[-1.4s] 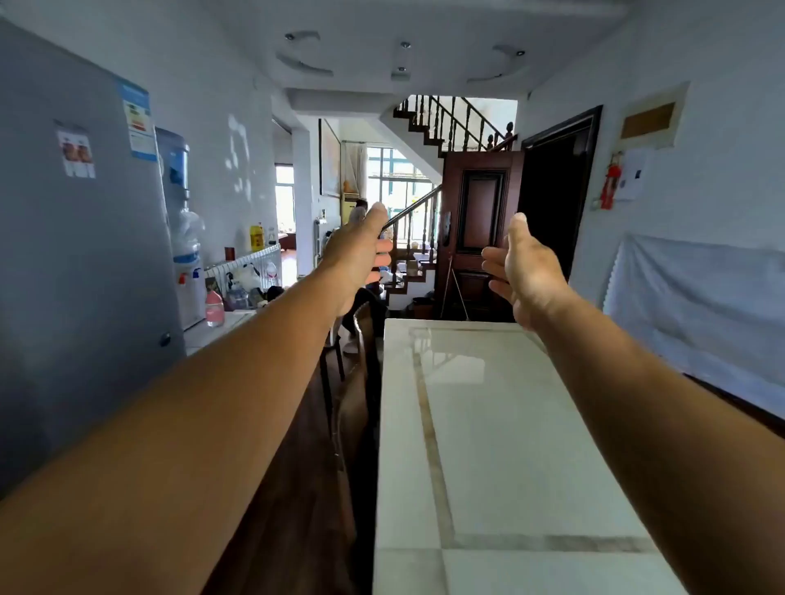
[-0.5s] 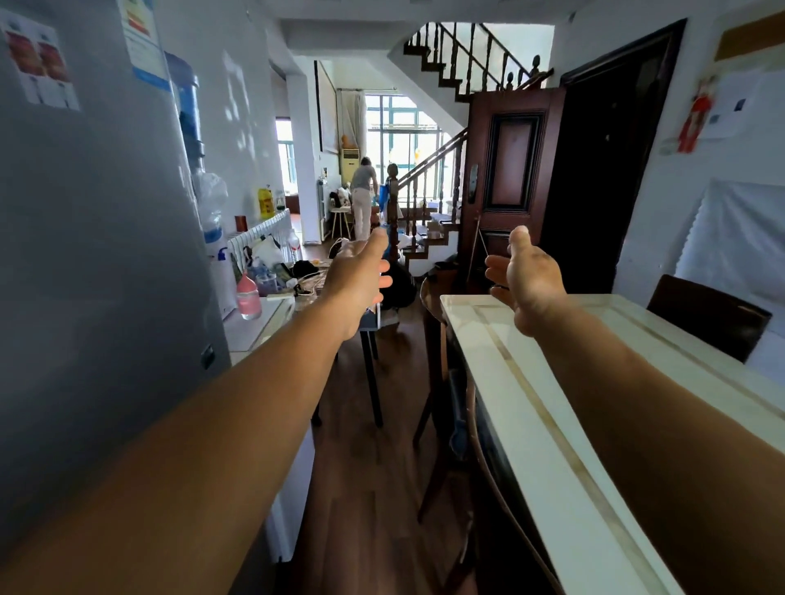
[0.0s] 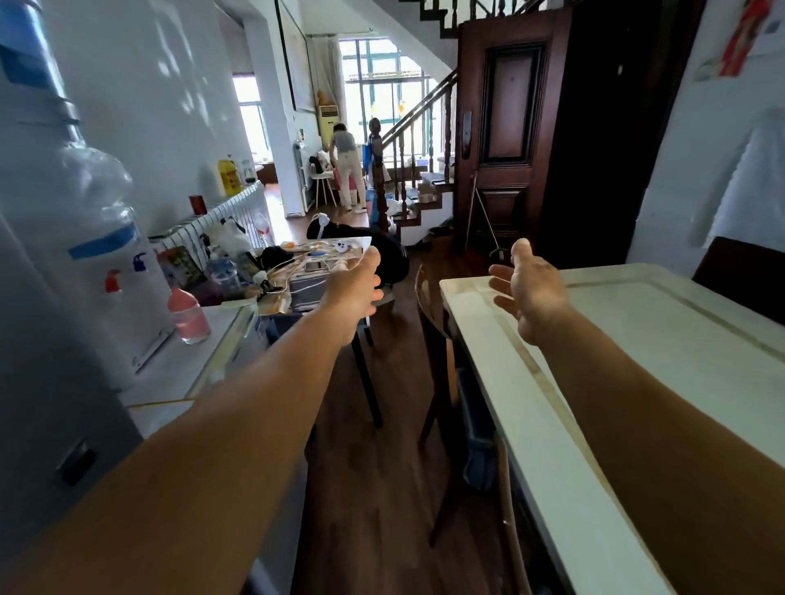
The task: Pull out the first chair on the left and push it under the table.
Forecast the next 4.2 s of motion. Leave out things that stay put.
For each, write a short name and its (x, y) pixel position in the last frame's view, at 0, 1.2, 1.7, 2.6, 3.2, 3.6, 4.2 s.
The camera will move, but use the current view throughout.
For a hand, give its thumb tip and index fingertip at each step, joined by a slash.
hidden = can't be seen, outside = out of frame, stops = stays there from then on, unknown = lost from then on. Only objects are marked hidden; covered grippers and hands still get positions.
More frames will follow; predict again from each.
wooden chair with blue cushion: (444, 374) (442, 386) (446, 401) (383, 374) (326, 393) (324, 397) (329, 414)
left hand: (375, 248)/(381, 263) (433, 306)/(417, 299) (427, 313)/(416, 299) (335, 316)/(336, 306) (258, 327)/(260, 317) (260, 318)/(254, 315) (279, 304)/(268, 305)
right hand: (516, 244)/(501, 256) (426, 332)/(427, 324) (432, 336)/(429, 337) (322, 338)/(323, 339) (236, 352)/(243, 347) (222, 347)/(238, 352) (303, 347)/(311, 355)

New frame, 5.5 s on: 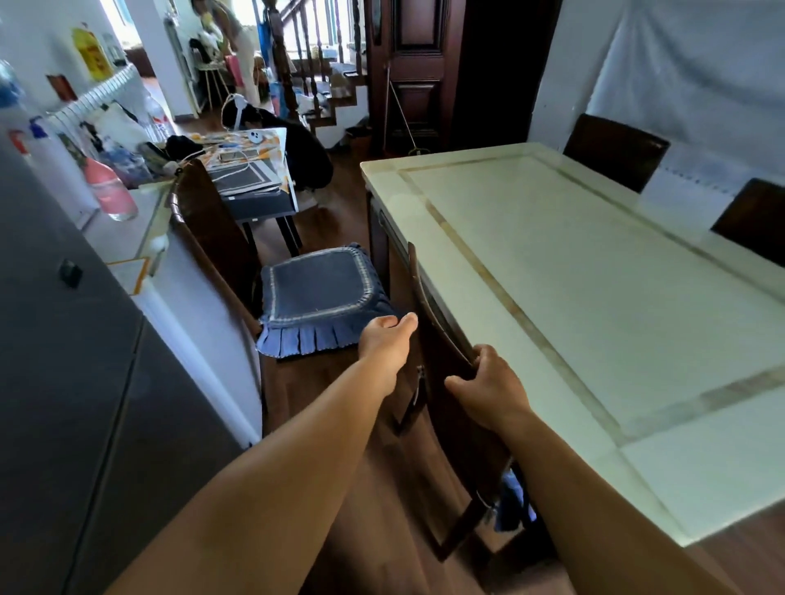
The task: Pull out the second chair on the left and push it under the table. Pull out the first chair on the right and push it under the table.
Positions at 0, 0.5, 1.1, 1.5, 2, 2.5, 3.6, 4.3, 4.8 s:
wooden chair with blue cushion: (464, 423) (480, 437) (448, 378) (365, 414) (286, 462) (276, 463) (445, 450) hidden hidden
left hand: (411, 313)/(402, 319) (463, 338)/(447, 339) (407, 349)/(405, 344) (297, 366)/(295, 356) (174, 416)/(171, 402) (177, 406)/(153, 410) (593, 316)/(588, 314) outside outside
right hand: (445, 377)/(471, 348) (473, 400)/(467, 395) (433, 407)/(423, 407) (291, 437)/(302, 439) (137, 514)/(152, 504) (102, 517)/(138, 508) (674, 361)/(649, 370) outside outside

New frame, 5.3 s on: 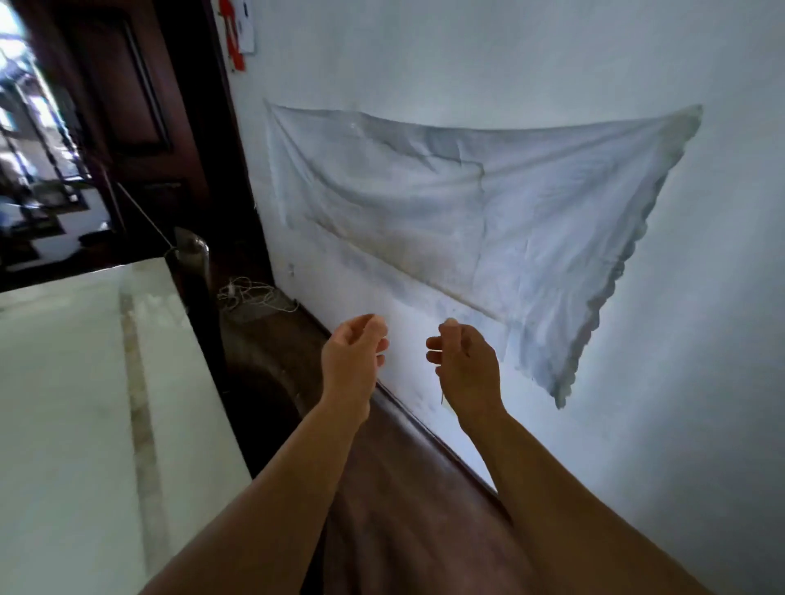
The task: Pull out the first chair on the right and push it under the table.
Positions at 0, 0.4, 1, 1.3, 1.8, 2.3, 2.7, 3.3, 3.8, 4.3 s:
wooden chair with blue cushion: (196, 288) (196, 288) (196, 288) (196, 288) (213, 309) (211, 329) (216, 330) (239, 313) (284, 302) (305, 294)
left hand: (379, 316)/(379, 316) (385, 281)/(387, 281) (302, 231)/(304, 232) (262, 235)/(263, 236) (220, 247)/(196, 256) (213, 270)/(205, 268) (213, 274)/(212, 266) (273, 257)/(259, 253) (321, 240)/(314, 238) (343, 235)/(337, 234)
right hand: (449, 319)/(432, 333) (442, 271)/(433, 285) (339, 219)/(335, 228) (289, 216)/(285, 225) (240, 220)/(239, 226) (199, 244)/(206, 246) (203, 260)/(205, 253) (254, 245)/(254, 234) (303, 231)/(303, 222) (324, 227)/(323, 218)

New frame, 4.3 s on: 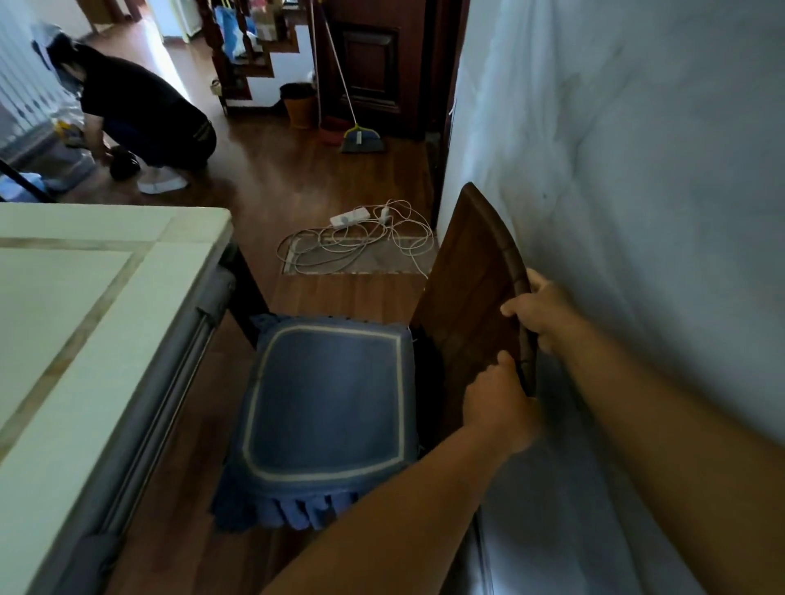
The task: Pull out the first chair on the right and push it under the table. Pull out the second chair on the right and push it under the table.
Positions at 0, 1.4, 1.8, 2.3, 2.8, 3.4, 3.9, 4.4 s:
wooden chair with blue cushion: (405, 386) (386, 420) stops
left hand: (533, 394)/(519, 370) outside unknown
right hand: (500, 310)/(517, 271) outside unknown

